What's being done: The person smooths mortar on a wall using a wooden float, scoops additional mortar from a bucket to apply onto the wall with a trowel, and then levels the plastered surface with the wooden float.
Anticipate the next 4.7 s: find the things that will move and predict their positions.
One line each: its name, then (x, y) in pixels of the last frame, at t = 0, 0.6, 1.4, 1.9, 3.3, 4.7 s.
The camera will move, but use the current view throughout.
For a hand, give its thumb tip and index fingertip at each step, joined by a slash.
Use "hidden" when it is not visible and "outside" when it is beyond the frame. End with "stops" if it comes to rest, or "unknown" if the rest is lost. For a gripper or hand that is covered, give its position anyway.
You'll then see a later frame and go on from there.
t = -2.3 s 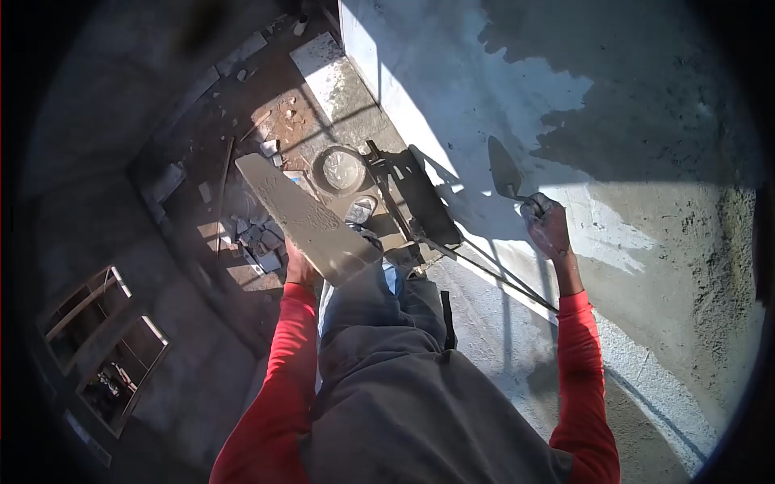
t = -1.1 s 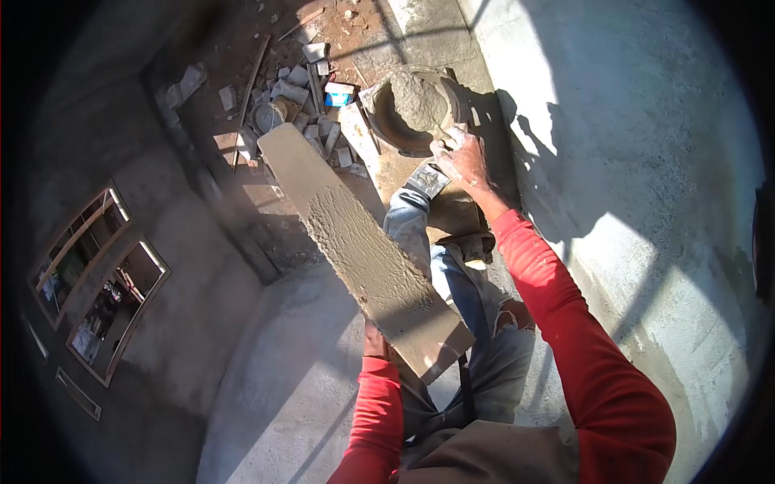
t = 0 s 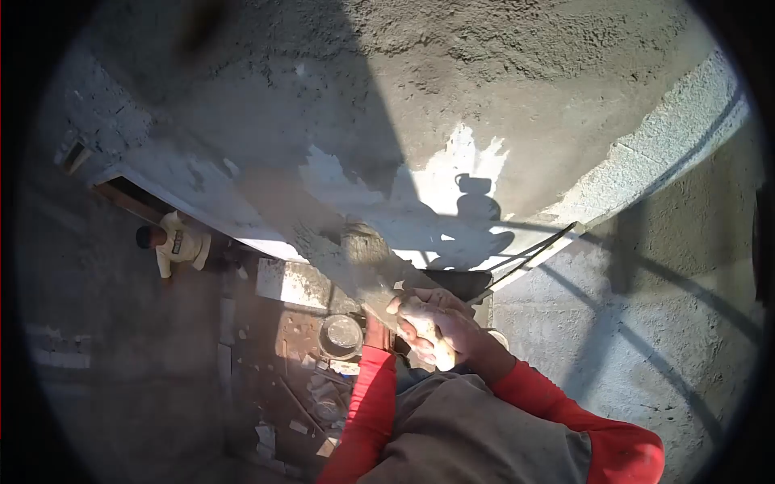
long wooden float: hidden hidden (291, 231) (322, 246) (304, 221) hidden
metal trowel with wooden handle: (385, 281) (714, 258) (344, 300) (409, 202) (364, 288) hidden
right hand: (407, 306)/(391, 313) (680, 256)/(692, 235) (349, 329)/(341, 319) (443, 248)/(404, 216) (384, 320)/(362, 310) unknown

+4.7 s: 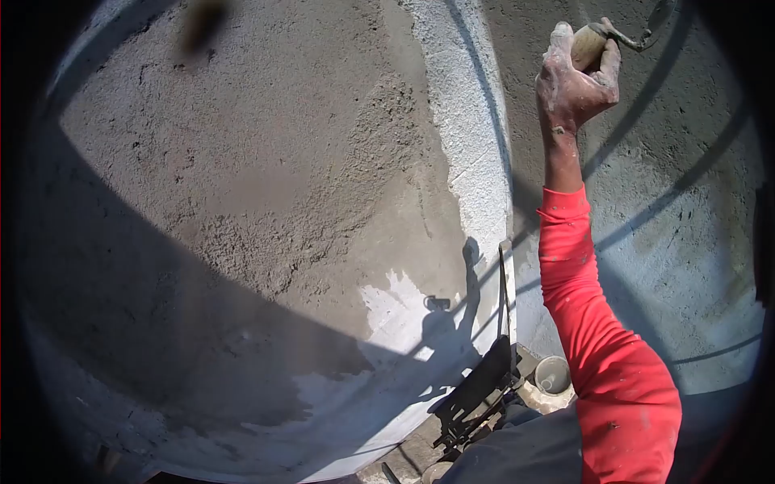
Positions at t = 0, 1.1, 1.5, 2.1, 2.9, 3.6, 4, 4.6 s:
long wooden float: hidden (144, 343) (174, 320) (230, 307) (167, 293) (236, 273) (212, 305) (238, 266)
metal trowel with wooden handle: (630, 34) (558, 353) (535, 328) (488, 299) (513, 270) (512, 234) (511, 217) (517, 212)
left hand: (368, 452)/(360, 454) (156, 347)/(149, 363) (175, 312)/(166, 329) (245, 312)/(234, 329) (148, 262)/(143, 284) (231, 254)/(218, 275) (185, 280)/(186, 303) (215, 239)/(210, 262)
right hand: (562, 24)/(590, 24) (558, 378)/(563, 378) (537, 351)/(541, 351) (490, 327)/(494, 325) (515, 303)/(514, 292) (512, 266)/(512, 258) (517, 247)/(514, 237) (520, 243)/(518, 234)

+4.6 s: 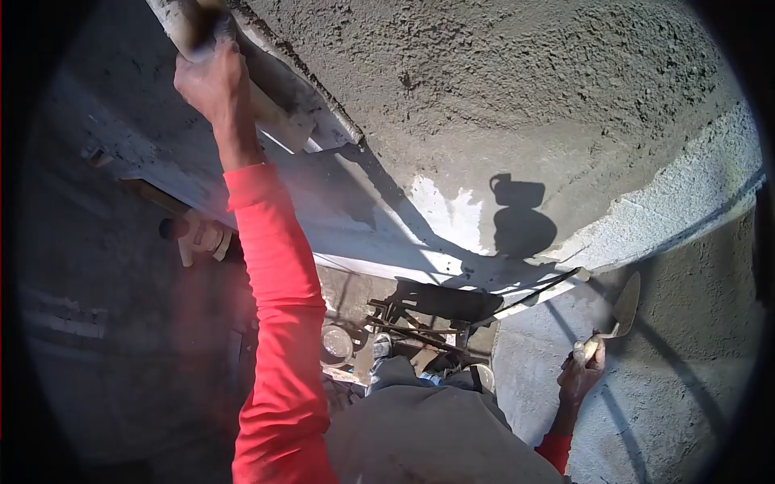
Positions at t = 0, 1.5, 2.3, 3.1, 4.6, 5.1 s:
long wooden float: (254, 60) (411, 15) (567, 86) outside (653, 72) (561, 198)
metal trowel with wooden handle: (619, 319) (652, 329) (642, 322) (638, 354) (638, 365) (591, 367)
left hand: (231, 15)/(223, 39) outside (577, 131)/(539, 117) outside (668, 58)/(646, 22) (527, 222)/(538, 204)
right hand: (581, 343)/(592, 330) (615, 348)/(627, 335) (604, 339)/(616, 325) (606, 366)/(615, 353) (600, 374)/(616, 363) (555, 380)/(567, 370)

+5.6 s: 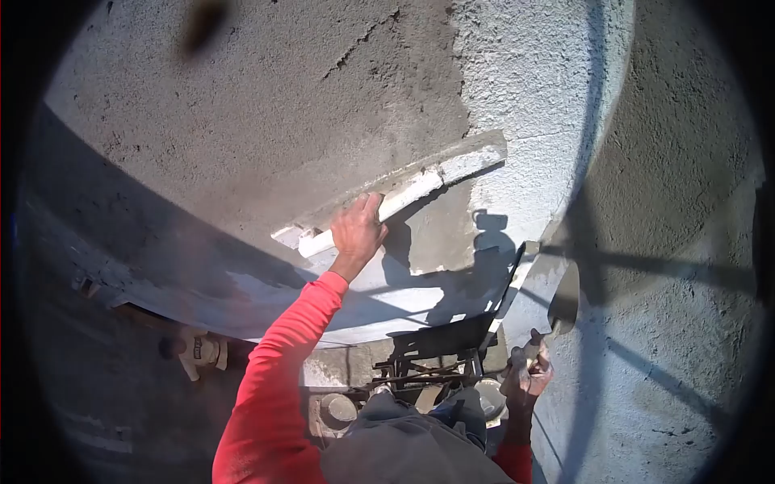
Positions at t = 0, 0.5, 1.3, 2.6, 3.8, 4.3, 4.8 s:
long wooden float: (390, 191) (379, 192) (249, 247) (191, 151) hidden (350, 165) (345, 368)
metal trowel with wooden handle: (558, 315) (555, 305) (552, 339) (560, 314) (580, 318) (567, 327) (458, 381)
left hand: (377, 214)/(376, 196) (366, 221)/(367, 200) (227, 241)/(234, 241) (196, 143)/(203, 152) unknown
right hand: (517, 353)/(530, 333) (512, 344)/(528, 323) (516, 366)/(529, 353) (531, 349)/(539, 338) (541, 349)/(550, 335) (525, 365)/(535, 354) (450, 397)/(457, 381)

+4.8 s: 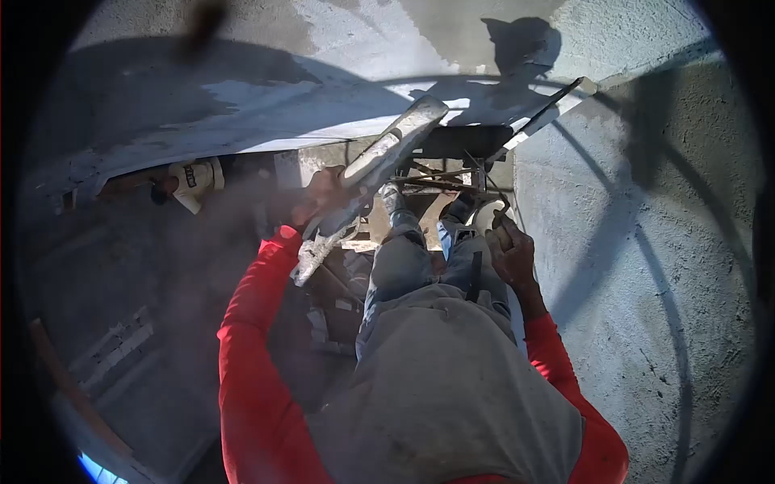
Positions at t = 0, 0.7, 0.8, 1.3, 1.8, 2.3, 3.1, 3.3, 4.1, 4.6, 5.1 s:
long wooden float: (363, 181) (348, 221) (350, 225) (347, 206) (367, 204) (381, 239) (363, 264) (360, 263) stops
metal trowel with wooden handle: (503, 215) (375, 190) (383, 169) (410, 202) (396, 212) (403, 163) (328, 222) (324, 216) (329, 206) (331, 226) (341, 218)
left hand: (365, 191)/(349, 183) (334, 187)/(343, 195) (335, 193)/(344, 199) (352, 186)/(365, 184) (370, 199)/(381, 197) (366, 246)/(375, 242) (355, 271)/(356, 265) (353, 266)/(354, 260) (345, 268)/(346, 264) (346, 274)/(348, 267) (347, 275)/(348, 268)
right hand: (491, 235)/(500, 214) (380, 216)/(388, 201) (388, 191)/(397, 182) (403, 230)/(405, 230) (384, 240)/(389, 230) (403, 179)/(408, 176) (336, 220)/(333, 219) (336, 212)/(333, 212) (329, 198)/(333, 202) (332, 218)/(327, 225) (344, 214)/(341, 213)

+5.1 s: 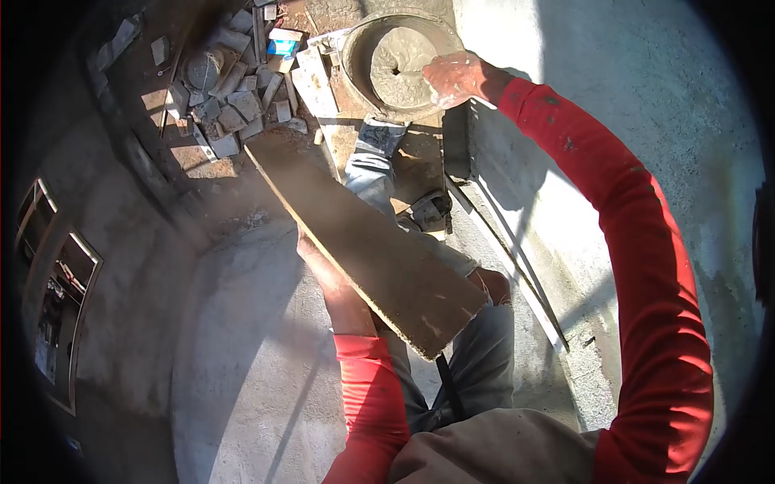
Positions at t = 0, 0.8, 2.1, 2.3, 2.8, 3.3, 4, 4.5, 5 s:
long wooden float: (361, 246) (354, 245) (355, 240) (354, 241) (338, 287) (187, 113) (341, 66) (349, 76) (349, 76)
metal trowel with wooden handle: (414, 77) (440, 79) (394, 31) (395, 66) (512, 157) (528, 282) (510, 271) (515, 244) (590, 198)
round mortar bucket: (402, 65) (402, 65) (402, 65) (402, 65) (402, 65) (402, 65) (402, 65) (420, 60) (544, 204)
left hand: (304, 215)/(322, 201) (298, 213)/(314, 198) (305, 209)/(318, 192) (305, 209)/(321, 193) (280, 245)/(307, 226) (206, 133)/(187, 136) (336, 99)/(325, 93) (398, 93)/(395, 96) (506, 283)/(501, 264)
right hand: (429, 90)/(430, 79) (434, 78)/(432, 86) (419, 62)/(410, 47) (422, 98)/(423, 87) (520, 208)/(526, 199) (519, 308)/(519, 310) (504, 293)/(499, 300) (506, 285)/(508, 278) (582, 259)/(588, 249)

